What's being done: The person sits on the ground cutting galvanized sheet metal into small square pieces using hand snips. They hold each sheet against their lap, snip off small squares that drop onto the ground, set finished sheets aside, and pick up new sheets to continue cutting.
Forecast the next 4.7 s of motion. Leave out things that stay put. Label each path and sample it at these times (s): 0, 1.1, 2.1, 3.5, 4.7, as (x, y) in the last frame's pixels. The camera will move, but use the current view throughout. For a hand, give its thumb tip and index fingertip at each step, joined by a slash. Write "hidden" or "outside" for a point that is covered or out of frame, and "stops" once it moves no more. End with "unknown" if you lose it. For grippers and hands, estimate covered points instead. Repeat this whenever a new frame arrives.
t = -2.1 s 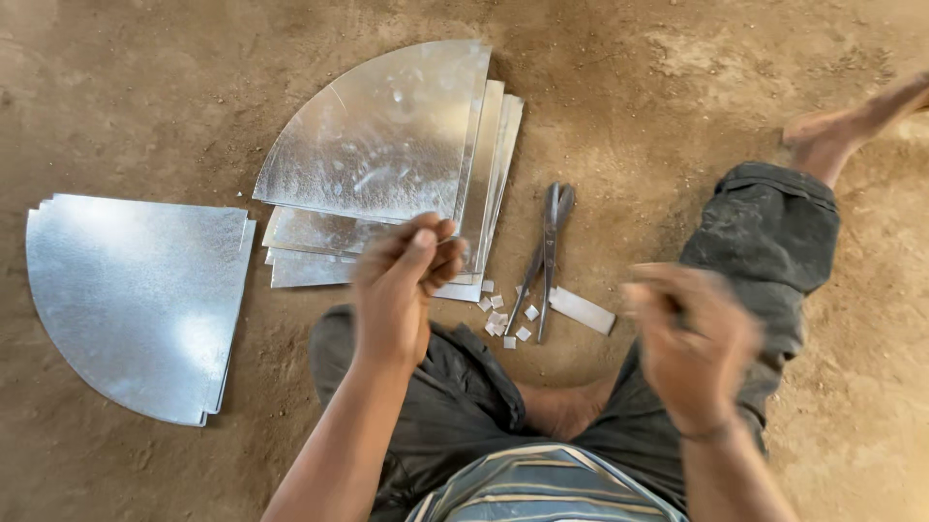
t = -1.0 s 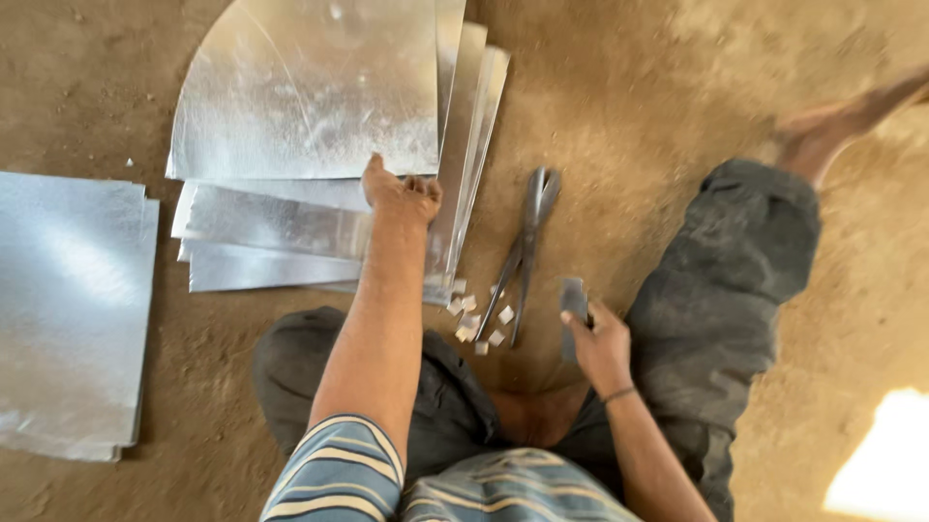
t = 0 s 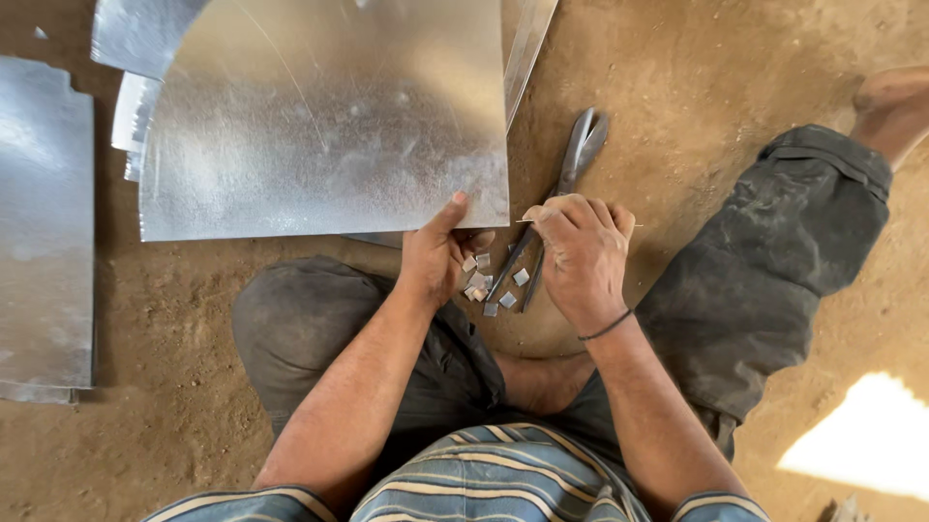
quarter-circle galvanized metal sheet: (341, 113) (352, 139) (349, 122) (381, 141) (390, 171)
long steel hand snips: (559, 196) (559, 196) (559, 196) (553, 253) (546, 229)
notched metal marking strip: (581, 223) (532, 295) (608, 266) (622, 255) (622, 255)
left hand: (457, 199)/(466, 195) (476, 194)/(485, 215) (469, 196)/(480, 198) (521, 172)/(522, 175) (521, 179)/(527, 182)
right hand: (544, 226)/(531, 219) (529, 262)/(537, 259) (604, 223)/(632, 221) (545, 366)/(547, 325) (538, 322)/(538, 311)

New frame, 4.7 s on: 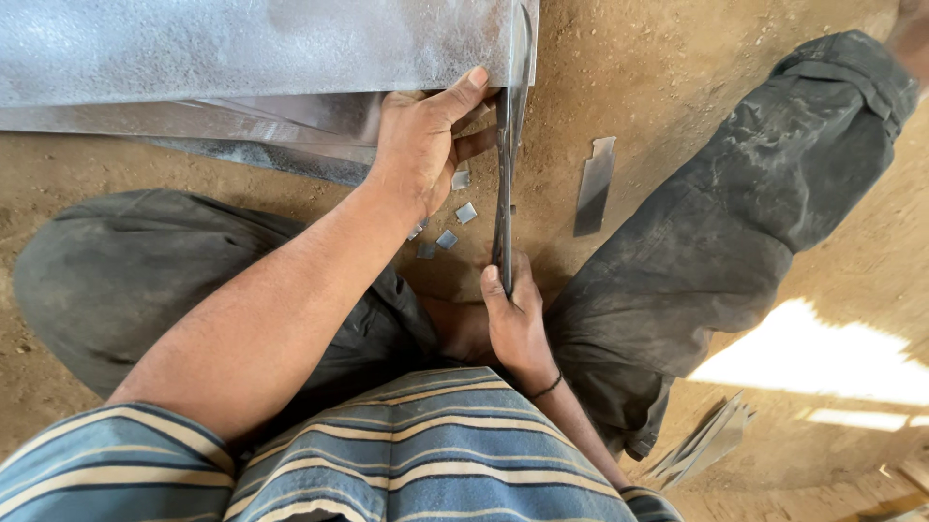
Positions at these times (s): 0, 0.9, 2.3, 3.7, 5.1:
quarter-circle galvanized metal sheet: (269, 43) (290, 53) (553, 5) (527, 55) (522, 66)
long steel hand snips: (508, 152) (505, 152) (539, 211) (517, 157) (508, 158)
left hand: (481, 77)/(489, 81) (479, 78)/(485, 77) (473, 97)/(476, 94) (478, 96)/(483, 111) (480, 94)/(484, 114)
right hand: (487, 268)/(488, 251) (470, 264)/(481, 278) (557, 319)/(553, 289) (541, 254)/(547, 234) (520, 250)/(533, 262)

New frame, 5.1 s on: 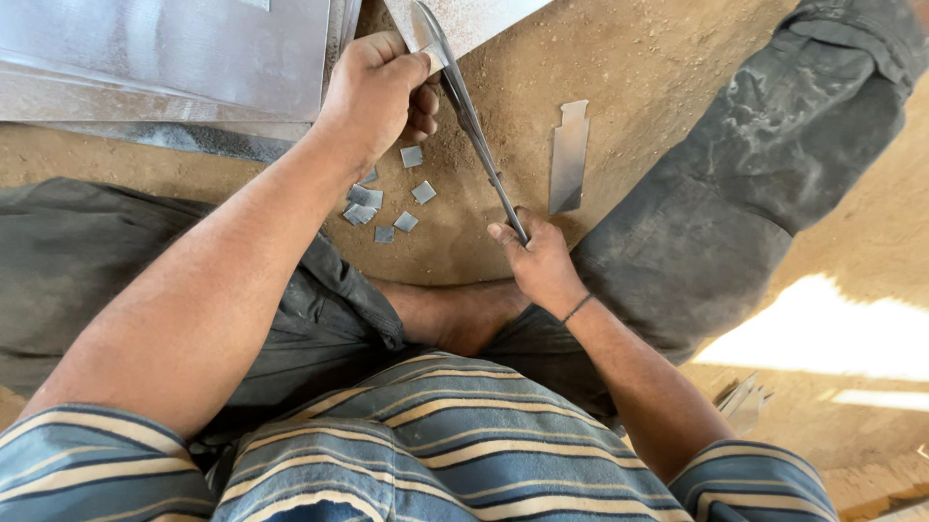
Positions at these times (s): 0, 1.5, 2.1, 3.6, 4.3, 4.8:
quarter-circle galvanized metal sheet: (467, 20) outside outside outside outside outside
long steel hand snips: (472, 128) (453, 92) (482, 222) (500, 234) stops
notched metal marking strip: (569, 157) (569, 157) (569, 157) (512, 176) (418, 90) (418, 158)
left hand: (423, 56)/(430, 78) (418, 72)/(419, 87) (418, 11)/(410, 42) (350, 95)/(367, 99) (358, 125)/(373, 113) (361, 107)/(375, 94)
right hand: (493, 227)/(508, 240) (489, 226)/(498, 211) (517, 296)/(529, 248) (512, 154)/(517, 123) (442, 1)/(410, 26) (438, 257)/(417, 241)

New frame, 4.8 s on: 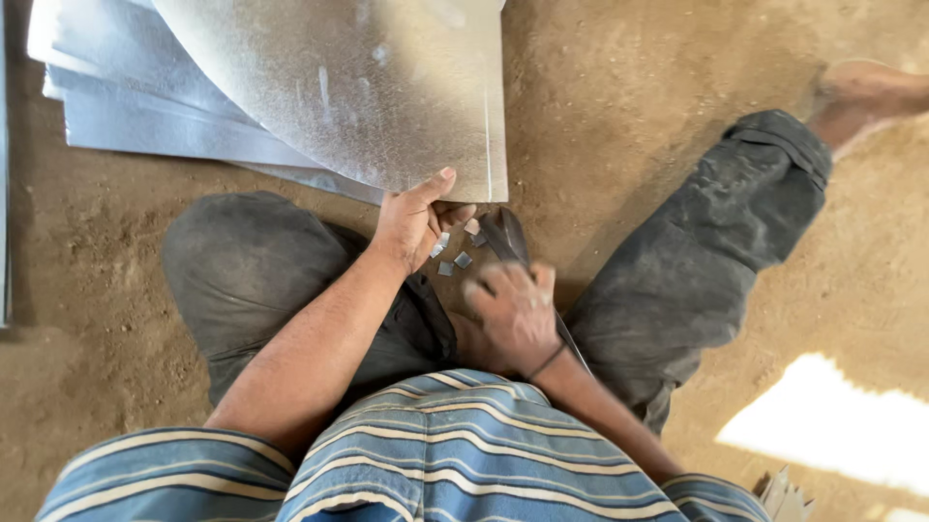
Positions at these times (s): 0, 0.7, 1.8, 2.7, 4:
quarter-circle galvanized metal sheet: (370, 80) (196, 291) (241, 305) (224, 315) (229, 318)
notched metal marking strip: (488, 197) (485, 256) (423, 163) (406, 147) (415, 249)
left hand: (445, 174)/(451, 170) (466, 450)/(472, 408) (359, 384)/(363, 346) (377, 182)/(355, 134) (291, 244)/(211, 169)
right hand: (492, 278)/(477, 264) (481, 262)/(482, 239) (440, 171)/(427, 159) (435, 129)/(409, 131) (438, 240)/(418, 233)

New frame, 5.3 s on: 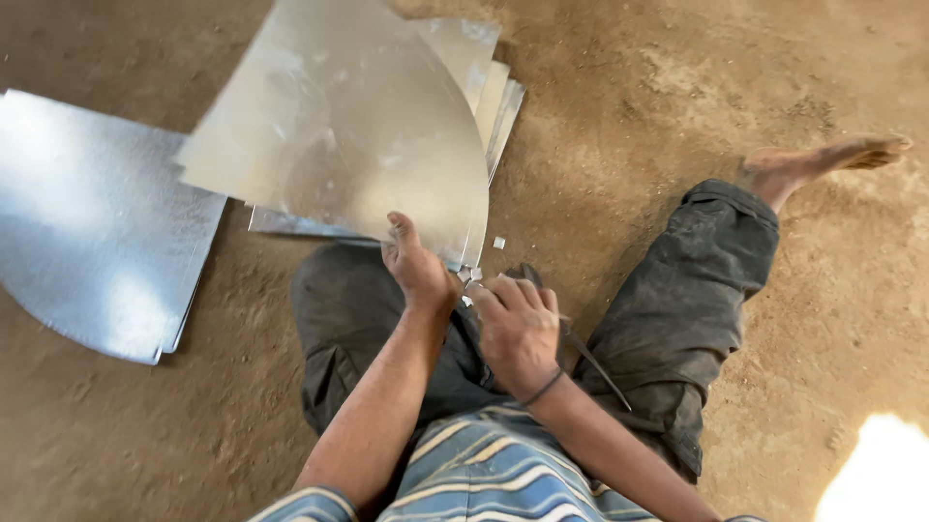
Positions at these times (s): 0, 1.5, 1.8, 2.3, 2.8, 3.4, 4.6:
quarter-circle galvanized metal sheet: (348, 123) (413, 179) (414, 175) (425, 170) (429, 191) (430, 203) (442, 208)
long steel hand snips: (573, 336) (573, 336) (573, 336) (572, 290) (548, 275) stops
notched metal marking strip: (508, 302) (563, 289) (595, 277) stops
left hand: (393, 211)/(413, 218) (491, 235)/(498, 245) (500, 233)/(507, 242) (516, 214)/(519, 213) stops
right hand: (492, 308)/(474, 288) (554, 246)/(568, 241) (571, 320)/(599, 323) (564, 371)/(556, 339) (538, 356)/(549, 319) (536, 338)/(546, 315) (530, 337)/(539, 343)

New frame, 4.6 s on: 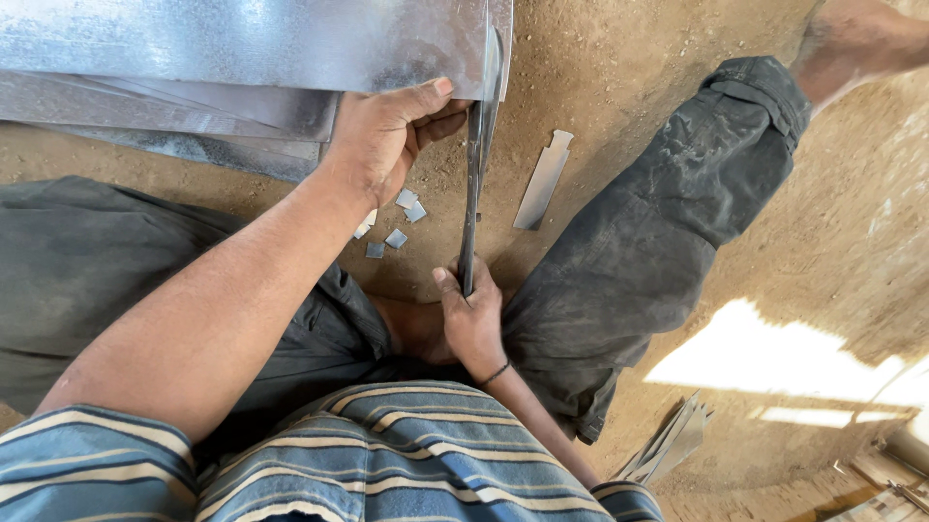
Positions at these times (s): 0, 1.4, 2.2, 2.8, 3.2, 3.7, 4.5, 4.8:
quarter-circle galvanized metal sheet: (269, 41) (444, 39) (461, 79) (462, 87) (465, 86) (458, 87) (481, 36) (478, 37)
long steel hand snips: (478, 160) (506, 176) (473, 169) (472, 169) (477, 173) (474, 170) (478, 144) (472, 149)
left hand: (449, 79)/(453, 67) (447, 95)/(449, 109) (440, 98)/(448, 110) (446, 94)/(451, 109) (446, 95)/(452, 112) (443, 96)/(446, 118) (464, 99)/(464, 122) (458, 98)/(458, 117)
right hand: (439, 268)/(450, 278) (547, 271)/(541, 222) (500, 268)/(503, 212) (497, 267)/(502, 214) (501, 255)/(498, 250) (490, 247)/(500, 252) (498, 250)/(492, 227) (485, 237)/(482, 238)

